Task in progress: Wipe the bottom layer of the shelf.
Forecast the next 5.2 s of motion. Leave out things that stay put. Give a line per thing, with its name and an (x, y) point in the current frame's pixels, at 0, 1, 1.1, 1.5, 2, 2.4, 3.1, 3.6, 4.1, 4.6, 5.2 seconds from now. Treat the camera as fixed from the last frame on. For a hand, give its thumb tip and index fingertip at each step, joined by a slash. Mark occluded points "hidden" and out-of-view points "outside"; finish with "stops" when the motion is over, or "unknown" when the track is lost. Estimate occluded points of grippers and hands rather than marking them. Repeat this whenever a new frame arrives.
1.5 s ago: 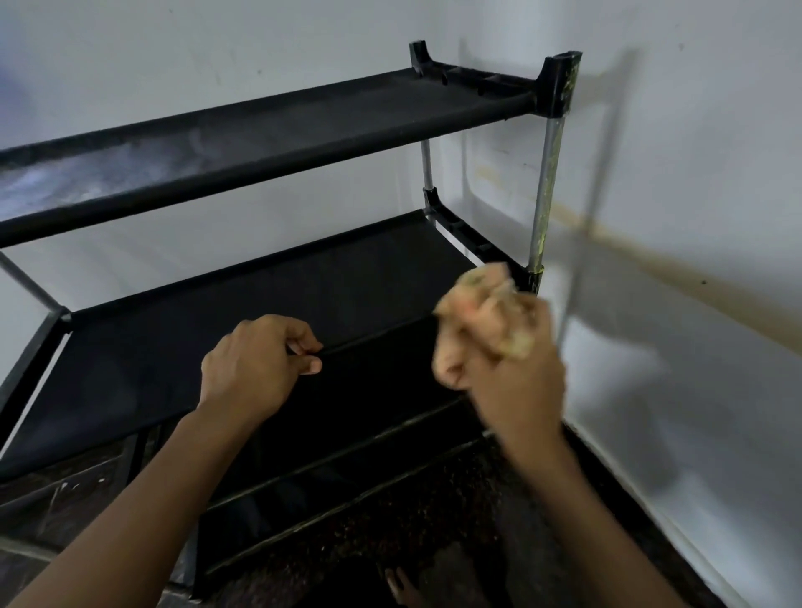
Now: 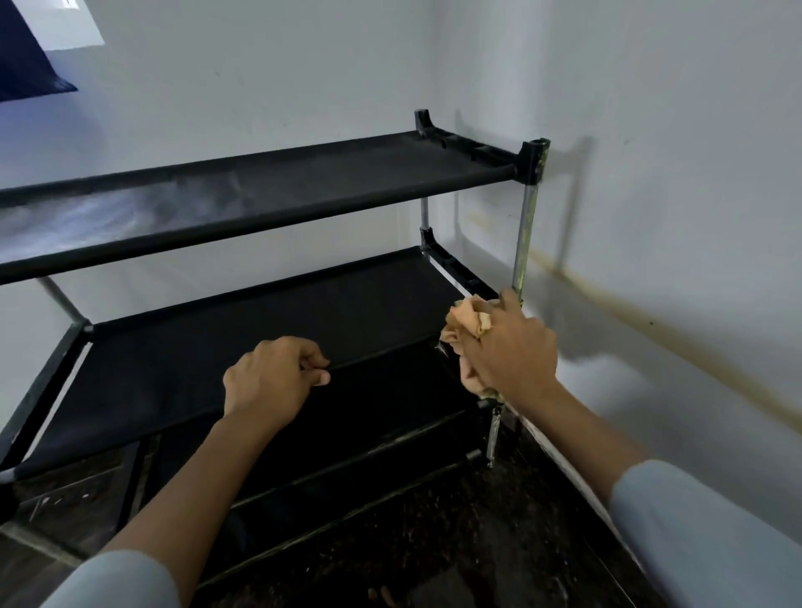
yellow and peach cleaning cloth: (469, 333) (438, 512) (431, 505) (400, 487) (251, 529) (158, 537) (163, 528) (236, 485) (177, 515) (166, 527) (169, 542)
left hand: (327, 366)/(326, 359) (285, 396)/(296, 380) (272, 402)/(281, 390) (186, 547)/(182, 545) (132, 570)/(143, 532) (124, 558)/(125, 519) (125, 550)/(127, 524) (110, 542)/(132, 528) (125, 540)/(136, 536) (109, 538)/(90, 532) (108, 534)/(89, 524)
right hand: (461, 316)/(476, 307) (430, 496)/(431, 509) (424, 489)/(428, 504) (402, 489)/(402, 507) (248, 545)/(225, 540) (142, 570)/(130, 537) (140, 546)/(148, 522) (184, 485)/(223, 465) (142, 554)/(169, 518) (175, 539)/(151, 521) (160, 560)/(156, 551)

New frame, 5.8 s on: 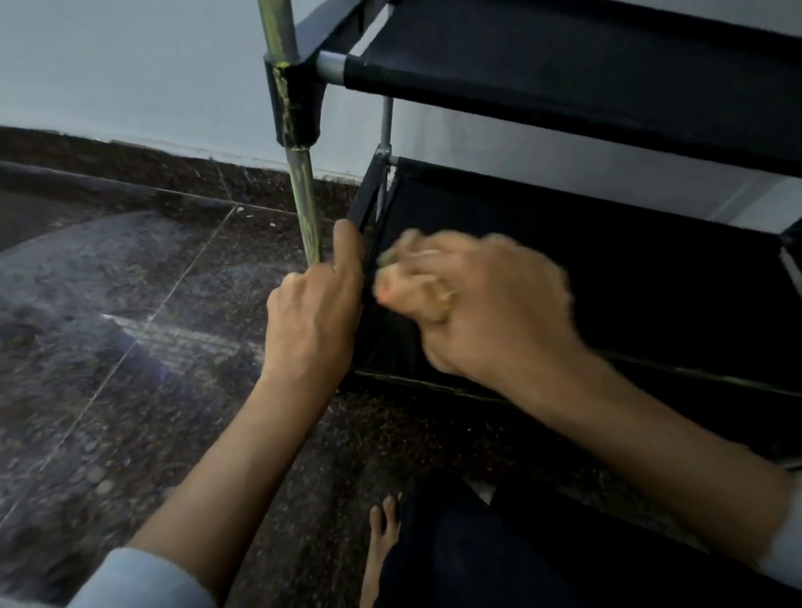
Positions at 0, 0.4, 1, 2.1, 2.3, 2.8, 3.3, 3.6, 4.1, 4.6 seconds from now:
yellow and peach cleaning cloth: (420, 291) (505, 342) (456, 331) (589, 296) (626, 313) (567, 362) (532, 372) (464, 350) (523, 364) (665, 402)
left hand: (342, 276)/(347, 256) (355, 284)/(347, 257) (349, 283)/(346, 251) (427, 313)/(434, 300) (424, 312)/(433, 302) (422, 310)/(431, 303) (425, 312)/(433, 301) (418, 313)/(429, 310) (426, 310)/(435, 300) (427, 314)/(434, 300)
right hand: (417, 302)/(409, 285) (516, 372)/(505, 317) (461, 332)/(454, 300) (570, 310)/(595, 290) (617, 319)/(672, 293) (537, 343)/(569, 313) (541, 344)/(541, 322) (464, 330)/(470, 312) (521, 333)/(530, 319) (684, 370)/(689, 364)

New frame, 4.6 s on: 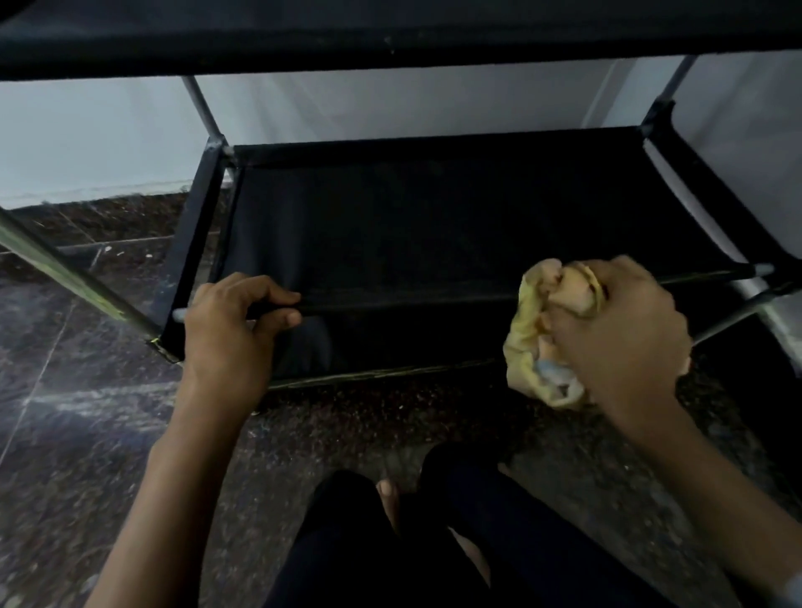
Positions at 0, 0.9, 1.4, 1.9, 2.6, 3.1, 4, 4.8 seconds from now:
yellow and peach cleaning cloth: (549, 331) (565, 330) (605, 329) (516, 344) (584, 310) (560, 352) (599, 303) (588, 302)
left hand: (293, 314)/(295, 298) (347, 317)/(346, 294) (443, 310)/(452, 292) (437, 315)/(445, 294) (436, 315)/(448, 295) (431, 323)/(446, 298) (504, 303)/(513, 288) (502, 291)/(516, 271)
right hand: (557, 295)/(562, 287) (571, 272)/(579, 281) (615, 293)/(617, 280) (507, 290)/(515, 286) (571, 274)/(639, 256) (546, 349)/(585, 307) (639, 263)/(651, 246) (600, 298)/(607, 244)

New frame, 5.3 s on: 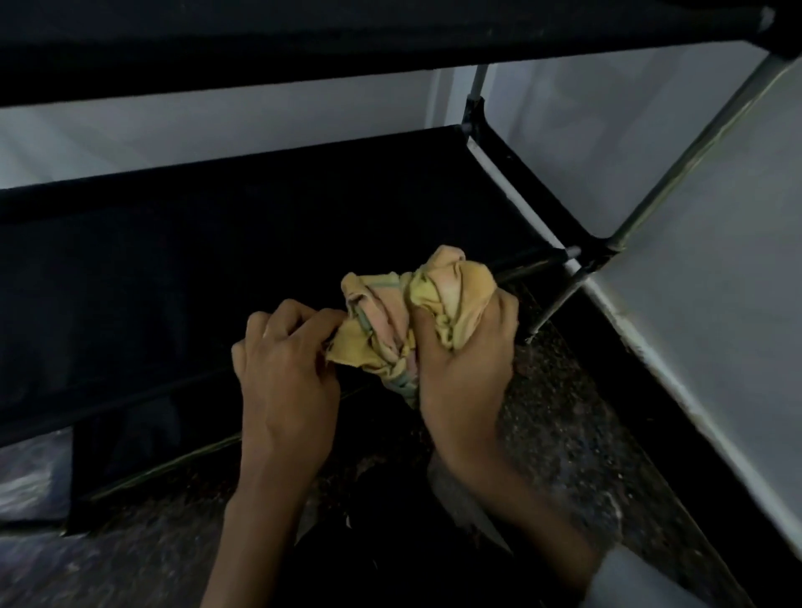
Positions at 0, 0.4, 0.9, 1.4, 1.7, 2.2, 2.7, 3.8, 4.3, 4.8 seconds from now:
yellow and peach cleaning cloth: (414, 316) (518, 283) (390, 327) (525, 285) (388, 342) (512, 299) (536, 290) (481, 308) (355, 434) (235, 554)
left hand: (312, 364)/(344, 320) (345, 333)/(358, 313) (315, 358)/(339, 333) (345, 337)/(358, 317) (320, 346)/(336, 331) (345, 337)/(356, 319) stops
right hand: (413, 302)/(449, 277) (538, 262)/(559, 261) (335, 359)/(419, 277) (503, 272)/(531, 267) (350, 358)/(379, 318) (496, 281)/(518, 279) (529, 276)/(536, 267) (477, 285)/(483, 277) unknown

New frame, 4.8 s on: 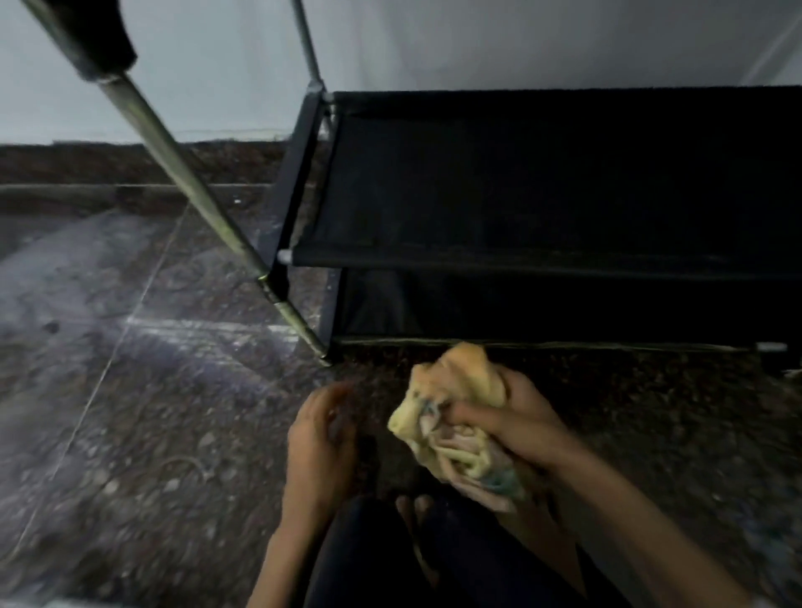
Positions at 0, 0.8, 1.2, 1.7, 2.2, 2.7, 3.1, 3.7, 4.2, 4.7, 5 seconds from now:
yellow and peach cleaning cloth: (457, 424) (386, 352) (418, 370) (400, 362) (370, 340) (423, 387) (413, 377) (409, 363) (455, 382) (384, 378) (468, 384)
left hand: (348, 413)/(354, 386) (344, 399)/(349, 362) (347, 396)/(338, 353) (337, 352)/(348, 341) (345, 336)/(366, 338) (343, 337)/(361, 337) (342, 338)/(360, 344) (371, 334)/(401, 346) (368, 334)/(388, 341) (339, 330)/(377, 336) (341, 332)/(363, 334)
right hand: (440, 409)/(447, 382) (364, 351)/(351, 336) (403, 377)/(394, 353) (390, 373)/(378, 353) (367, 382)/(352, 333) (415, 386)/(420, 357) (422, 396)/(410, 373) (401, 376)/(395, 334) (450, 382)/(453, 354) (368, 381)/(389, 327) (464, 372)/(458, 327)

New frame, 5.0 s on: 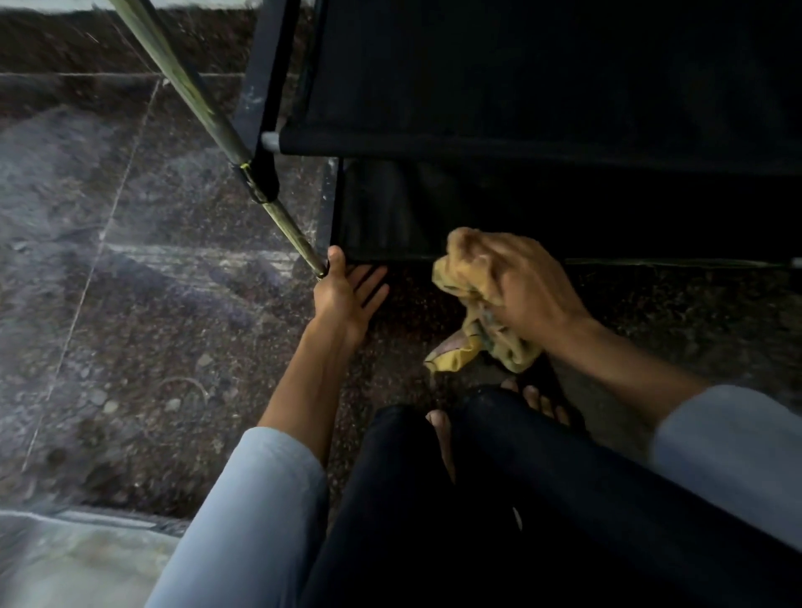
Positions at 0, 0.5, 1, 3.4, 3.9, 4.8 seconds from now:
yellow and peach cleaning cloth: (476, 303) (392, 310) (473, 315) (460, 316) (438, 304) (451, 303)
left hand: (338, 248)/(362, 252) (345, 255)/(371, 257) (332, 247)/(357, 251) (374, 256)/(406, 271) (389, 255)/(421, 263) (390, 256)/(410, 262)
right hand: (473, 291)/(467, 242) (361, 270)/(361, 268) (463, 279)/(451, 272) (459, 292)/(462, 257) (409, 285)/(410, 258) (430, 286)/(418, 257)

